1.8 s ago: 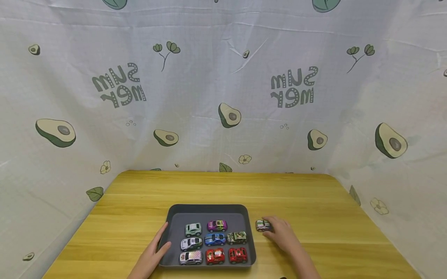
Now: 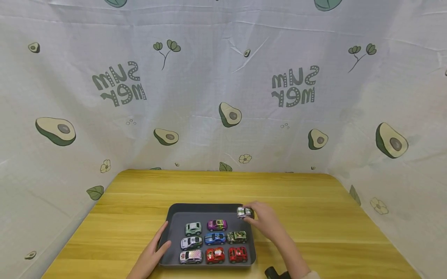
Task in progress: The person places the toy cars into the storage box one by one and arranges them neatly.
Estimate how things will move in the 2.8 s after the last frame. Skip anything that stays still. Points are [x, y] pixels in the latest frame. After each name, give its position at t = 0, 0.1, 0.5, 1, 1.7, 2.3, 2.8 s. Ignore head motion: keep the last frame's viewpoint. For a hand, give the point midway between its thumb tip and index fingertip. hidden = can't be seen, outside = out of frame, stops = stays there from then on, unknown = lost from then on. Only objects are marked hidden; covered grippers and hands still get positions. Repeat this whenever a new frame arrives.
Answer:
white and green toy car: [245, 212] [244, 214] [239, 220] [237, 223] stops
right hand: [252, 215] [250, 216] [246, 222] [244, 225] [243, 227] [242, 226] [249, 218]

